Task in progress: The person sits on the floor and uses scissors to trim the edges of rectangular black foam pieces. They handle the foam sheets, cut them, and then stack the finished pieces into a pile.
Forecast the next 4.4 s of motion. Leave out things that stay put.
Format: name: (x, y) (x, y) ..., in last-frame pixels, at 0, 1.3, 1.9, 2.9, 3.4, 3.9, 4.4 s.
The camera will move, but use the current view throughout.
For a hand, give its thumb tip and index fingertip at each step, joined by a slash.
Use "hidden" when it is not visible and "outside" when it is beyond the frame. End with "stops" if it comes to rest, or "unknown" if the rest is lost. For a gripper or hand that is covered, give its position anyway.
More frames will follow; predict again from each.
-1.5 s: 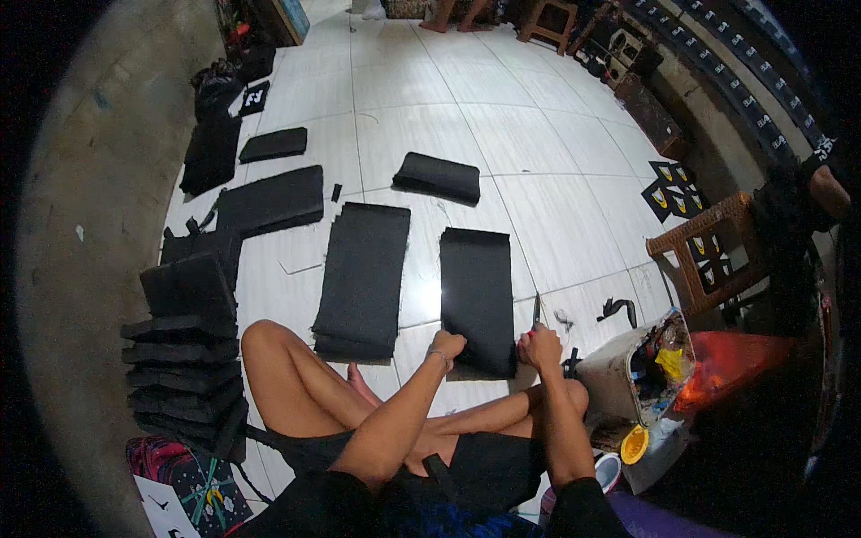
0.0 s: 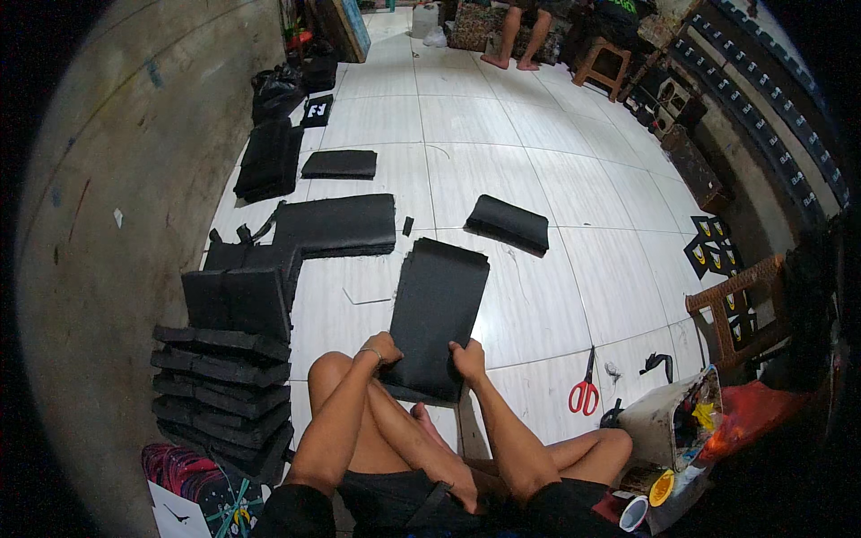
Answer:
stack of rectangular black foam sheets: (436, 316) (422, 308) (443, 311) (489, 350) (488, 356) (499, 358) (489, 353)
left hand: (403, 356)/(382, 346) (398, 326)/(384, 336) (423, 336)/(412, 322) (435, 353)/(438, 335) (439, 353)/(441, 334) (444, 357)/(442, 342) (457, 361)/(445, 344)
right hand: (451, 342)/(457, 343) (427, 353)/(451, 350) (469, 305)/(475, 268) (541, 357)/(541, 343) (545, 362)/(543, 348) (552, 366)/(553, 348) (550, 329)/(547, 307)

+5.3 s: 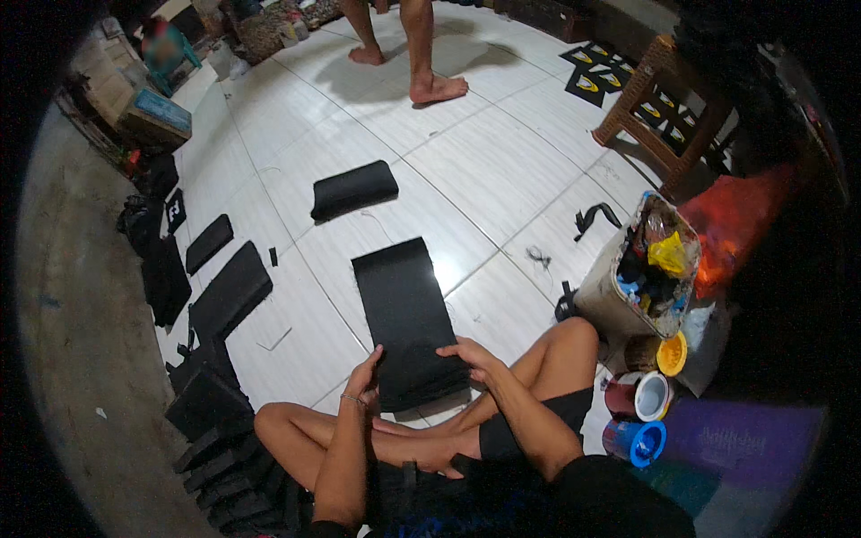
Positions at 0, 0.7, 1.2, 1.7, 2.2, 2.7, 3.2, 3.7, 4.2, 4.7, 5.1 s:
stack of rectangular black foam sheets: (408, 323) (388, 308) (391, 314) (390, 325) (377, 344) (393, 302) (403, 311) (408, 312) (415, 292) (430, 297) (442, 324)
left hand: (381, 345)/(398, 355) (435, 328)/(409, 345) (415, 331)/(394, 336) (411, 364)/(397, 359) (402, 366)/(378, 335) (426, 333)/(381, 291) (432, 331)/(377, 286) (433, 341)/(388, 290) (434, 322)/(372, 279) (446, 356)/(381, 282) (398, 349)/(391, 333)
right hand: (437, 350)/(431, 346) (406, 367)/(414, 340) (423, 357)/(418, 352) (390, 326)/(390, 317) (394, 382)/(375, 321) (405, 347)/(390, 295) (311, 317)/(312, 228) (334, 295)/(348, 229) (340, 266)/(343, 216) (449, 268)/(446, 261) (487, 278)/(479, 269)

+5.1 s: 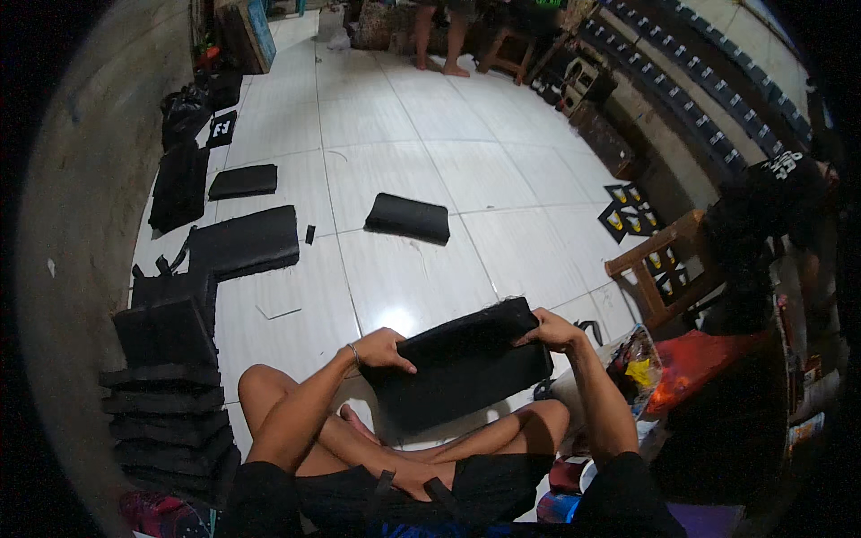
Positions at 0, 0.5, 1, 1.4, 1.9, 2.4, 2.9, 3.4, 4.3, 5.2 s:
stack of rectangular black foam sheets: (460, 364) (408, 369) (407, 368) (412, 362) (338, 321) (346, 318) (361, 336) (361, 333) (414, 295) (339, 315)
left hand: (412, 371)/(404, 356) (380, 362)/(362, 361) (340, 332)/(353, 352) (363, 341)/(347, 346) (288, 300)/(278, 304) (297, 295)/(286, 302) (312, 299)/(300, 300) (316, 295)/(290, 287) (260, 441)/(257, 438) (431, 409)/(436, 399)
right hand: (514, 343)/(508, 333) (459, 353)/(461, 354) (454, 344)/(457, 348) (460, 354)/(461, 344) (382, 312)/(384, 301) (387, 312)/(398, 316) (407, 338)/(403, 344) (407, 349)/(409, 348) (455, 254)/(447, 255) (388, 311)/(389, 309)

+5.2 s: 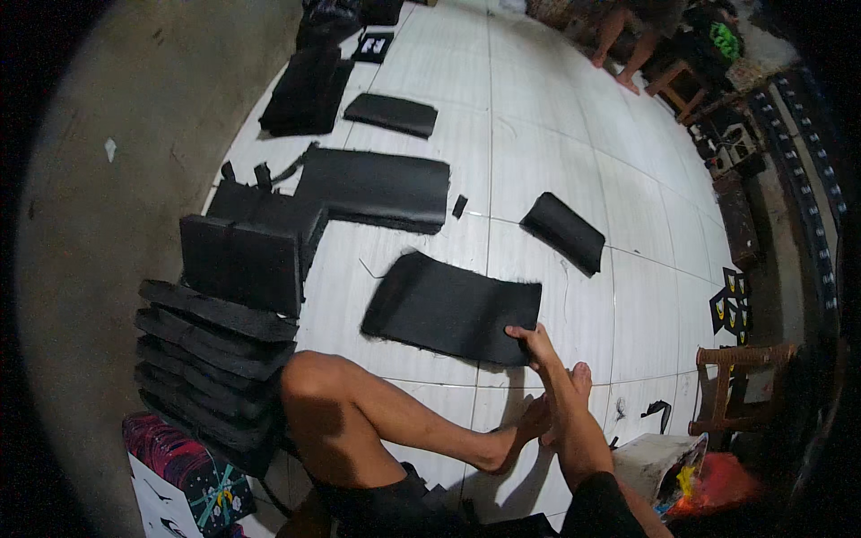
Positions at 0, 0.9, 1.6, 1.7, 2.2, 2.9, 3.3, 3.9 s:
folded black foam bundle: (562, 233) (540, 237) (551, 238) (550, 240) (529, 231) (427, 286) (436, 312) (449, 310)
left hand: (509, 442)/(510, 426) (336, 461)/(298, 441) (337, 439)/(308, 420) (334, 438)/(309, 419) (324, 405)/(302, 388) (335, 438)/(310, 420) (343, 437)/(314, 417) (344, 433)/(319, 415)
right hand: (509, 327)/(509, 324) (566, 242)/(564, 224) (569, 245)/(558, 232) (569, 244)/(558, 233) (543, 234)/(531, 226) (461, 281)/(443, 271) (465, 310)/(451, 299) (475, 282)/(468, 252)

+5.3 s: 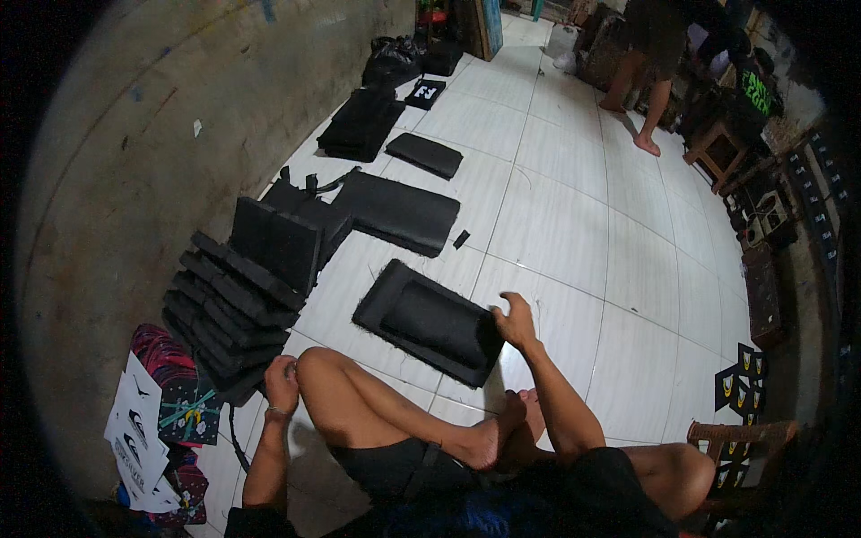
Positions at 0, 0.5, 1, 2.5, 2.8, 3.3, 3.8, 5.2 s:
stack of wide black foam sheets: (397, 213) (397, 213) (404, 210) (401, 206) (393, 187) (505, 191) (440, 227) (423, 215)
left hand: (290, 364)/(290, 353) (286, 361)/(282, 357) (324, 437)/(307, 435) (330, 435)/(303, 430) (322, 430)/(296, 426) (324, 435)/(298, 433) (334, 441)/(307, 440) (330, 463)/(305, 466)
right hand: (494, 308)/(502, 294) (520, 288)/(517, 288) (452, 226)/(457, 236) (443, 220)/(439, 223) (440, 164)/(438, 164) (496, 159)/(495, 158) (404, 196)/(414, 195) (439, 166)/(447, 160)

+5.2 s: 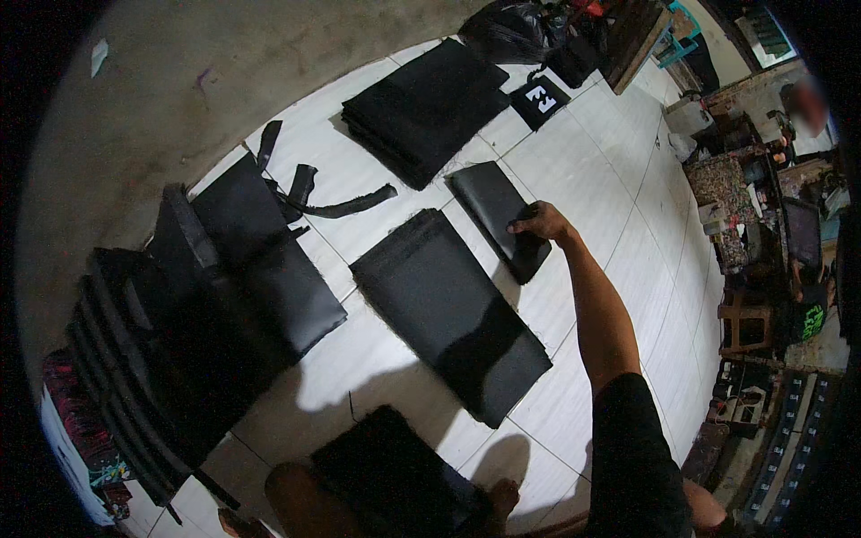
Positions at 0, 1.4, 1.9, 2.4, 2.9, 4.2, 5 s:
folded black foam bundle: (414, 491) (414, 491) (414, 491) (414, 491) (414, 491) (390, 526) (407, 490)
small folded black foam bundle: (498, 219) (504, 229) (477, 332) (464, 349) (496, 428) stops
left hand: (251, 512)/(224, 506) (238, 510)/(225, 503) (249, 509)/(223, 499) (244, 507)/(225, 500) (309, 520)/(294, 497) (386, 511)/(383, 504) (383, 486)/(373, 466)
right hand: (510, 232)/(522, 219) (502, 229)/(525, 195) (479, 313)/(479, 269) (469, 336)/(476, 289) (466, 424)/(466, 401) (405, 536)/(412, 517) (424, 497)/(420, 474)

